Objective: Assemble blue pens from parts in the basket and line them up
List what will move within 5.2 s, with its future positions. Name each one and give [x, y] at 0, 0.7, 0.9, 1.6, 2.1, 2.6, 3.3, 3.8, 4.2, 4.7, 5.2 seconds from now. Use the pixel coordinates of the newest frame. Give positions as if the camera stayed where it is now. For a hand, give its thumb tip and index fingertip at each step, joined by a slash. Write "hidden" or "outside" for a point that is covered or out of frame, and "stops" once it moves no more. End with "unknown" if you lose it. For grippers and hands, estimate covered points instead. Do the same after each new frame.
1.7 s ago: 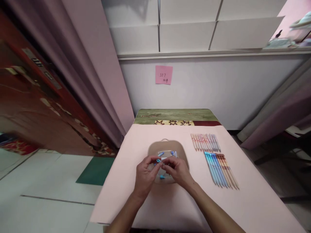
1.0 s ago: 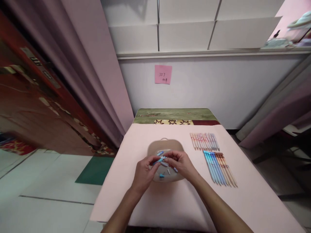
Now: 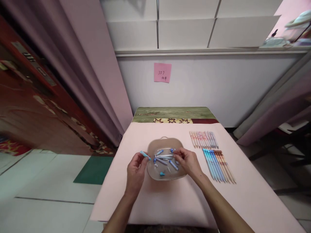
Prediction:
beige plastic basket: [165, 159] [166, 160] [168, 168] [169, 172] stops
sky blue upper pen barrel: [145, 155] [155, 161] [157, 170] [149, 169] [148, 175] [143, 179] [146, 177] [149, 183] [149, 180] [143, 183] [145, 182]
left hand: [148, 158]/[149, 155] [157, 167]/[158, 165] [159, 175]/[160, 172] [155, 173]/[152, 170] [154, 177]/[151, 175] [148, 182]/[150, 182] [151, 177]/[153, 175] [151, 177]/[155, 174] [148, 176]/[153, 170] [144, 179]/[148, 172] [148, 180]/[148, 175]
right hand: [175, 155]/[174, 155] [171, 173]/[168, 173] [174, 180]/[170, 180] [182, 172]/[178, 170] [184, 164]/[180, 164] [178, 164]/[176, 166] [178, 169]/[176, 170] [175, 178]/[172, 179] [172, 163]/[170, 164] [165, 161]/[164, 161] [175, 159]/[173, 159]

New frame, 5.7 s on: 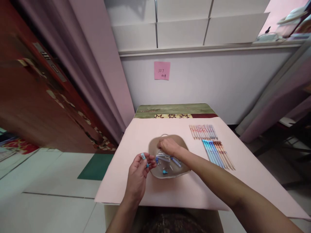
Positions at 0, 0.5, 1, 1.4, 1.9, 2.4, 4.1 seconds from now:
sky blue upper pen barrel: [145, 160] [141, 161] [151, 159] [155, 157] [157, 162] [160, 163] [152, 158]
left hand: [148, 158]/[149, 156] [141, 158]/[144, 155] [151, 155]/[153, 154] [156, 156]/[155, 153] [159, 163]/[159, 160] [162, 165]/[163, 163] [154, 159]/[154, 156]
right hand: [162, 148]/[163, 149] [159, 148]/[158, 147] [177, 153]/[175, 154] [174, 161]/[172, 161] [169, 158]/[170, 159] [163, 156]/[164, 155] [175, 158]/[174, 157]

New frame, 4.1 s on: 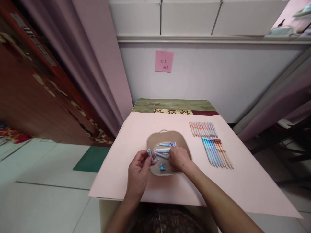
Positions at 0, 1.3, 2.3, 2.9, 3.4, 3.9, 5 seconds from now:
sky blue upper pen barrel: [150, 155] [170, 169] [146, 151] [148, 147] [156, 149] [150, 146] [170, 144]
pale blue lower pen barrel: [165, 144] [165, 144] [165, 144] [163, 145] [184, 148] [175, 148] [182, 146]
white pen refill: hidden hidden hidden hidden [135, 148] [135, 148] [125, 143]
left hand: [153, 157]/[152, 153] [169, 172]/[173, 166] [145, 152]/[147, 147] [146, 150]/[145, 150] [154, 149]/[151, 151] [148, 149]/[148, 149] [127, 145]/[130, 142]
right hand: [173, 155]/[172, 154] [174, 171]/[173, 168] [173, 146]/[172, 147] [170, 150]/[168, 148] [185, 149]/[184, 148] [178, 149]/[178, 148] [169, 147]/[170, 146]

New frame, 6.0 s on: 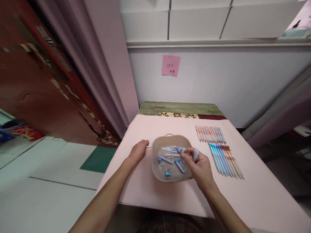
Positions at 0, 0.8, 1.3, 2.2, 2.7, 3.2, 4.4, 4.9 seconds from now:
sky blue upper pen barrel: [183, 151] [186, 152] [181, 151] [150, 152] [150, 156] [159, 159] [158, 159] [160, 153]
pale blue lower pen barrel: [196, 155] [199, 154] [194, 154] [176, 148] [166, 148] [175, 144] [188, 164] [195, 162]
white pen refill: [148, 147] [166, 144] [170, 148] [164, 154] [162, 155] [170, 149] [168, 156] [177, 154]
left hand: [146, 147]/[149, 147] [171, 150]/[170, 148] [178, 156]/[179, 151] [146, 155]/[146, 151] [147, 156]/[150, 152] [156, 156]/[157, 154] [156, 152]/[156, 152] [162, 154]/[162, 148]
right hand: [182, 154]/[183, 153] [187, 154]/[186, 153] [181, 153]/[180, 152] [178, 151]/[178, 155] [166, 152]/[170, 152] [171, 149]/[174, 155] [182, 163]/[183, 166] [188, 161]/[187, 157]

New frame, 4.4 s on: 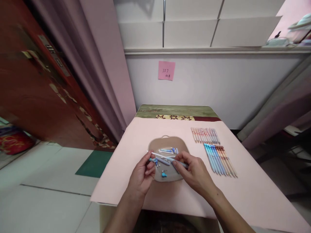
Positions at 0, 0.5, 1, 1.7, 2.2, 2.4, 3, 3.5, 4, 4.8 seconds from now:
sky blue upper pen barrel: [153, 160] [155, 154] [159, 159] [160, 165] [162, 156] [163, 151] [166, 148] [178, 140] [203, 136] [188, 146]
pale blue lower pen barrel: [181, 163] [187, 162] [189, 171] [188, 180] [181, 169] [185, 165] [179, 162] [187, 152] [199, 152] [194, 164]
white pen refill: [163, 157] [170, 155] [172, 162] hidden hidden hidden hidden hidden hidden hidden
teal pen cap: [164, 175] [164, 175] [164, 175] [164, 175] [164, 175] [164, 175] [164, 175] [164, 175] [164, 175] [166, 160]
left hand: [151, 153]/[151, 153] [157, 155]/[157, 149] [164, 160]/[162, 156] [169, 169]/[165, 164] [170, 160]/[166, 155] [171, 156]/[166, 151] [175, 154]/[171, 150] [176, 143]/[172, 138] [159, 149]/[161, 150] [166, 168]/[169, 169]
right hand: [175, 162]/[177, 166] [180, 160]/[180, 157] [184, 169]/[182, 165] [182, 174]/[180, 174] [183, 169]/[183, 171] [182, 167]/[185, 164] [184, 163]/[182, 174] [188, 157]/[187, 159] [200, 151]/[197, 151] [192, 161]/[189, 160]

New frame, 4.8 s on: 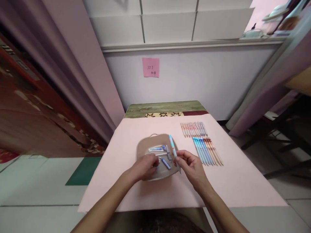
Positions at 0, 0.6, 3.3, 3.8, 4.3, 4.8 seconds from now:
beige plastic basket: [157, 157] [157, 157] [155, 152] [153, 146] stops
sky blue upper pen barrel: [172, 143] [161, 153] [188, 139] stops
pale blue lower pen barrel: [177, 161] [175, 163] [195, 154] stops
teal pen cap: [155, 159] [155, 146] [189, 137] stops
periwinkle blue pen barrel: [158, 148] [158, 148] [158, 148] [158, 148] [156, 144] [157, 139]
left hand: [154, 167]/[157, 168] [151, 147]/[153, 142] unknown
right hand: [176, 158]/[174, 157] [178, 166]/[175, 162] [174, 146]/[173, 154] [162, 135]/[162, 136] [158, 139]/[158, 140] [157, 133]/[156, 135]

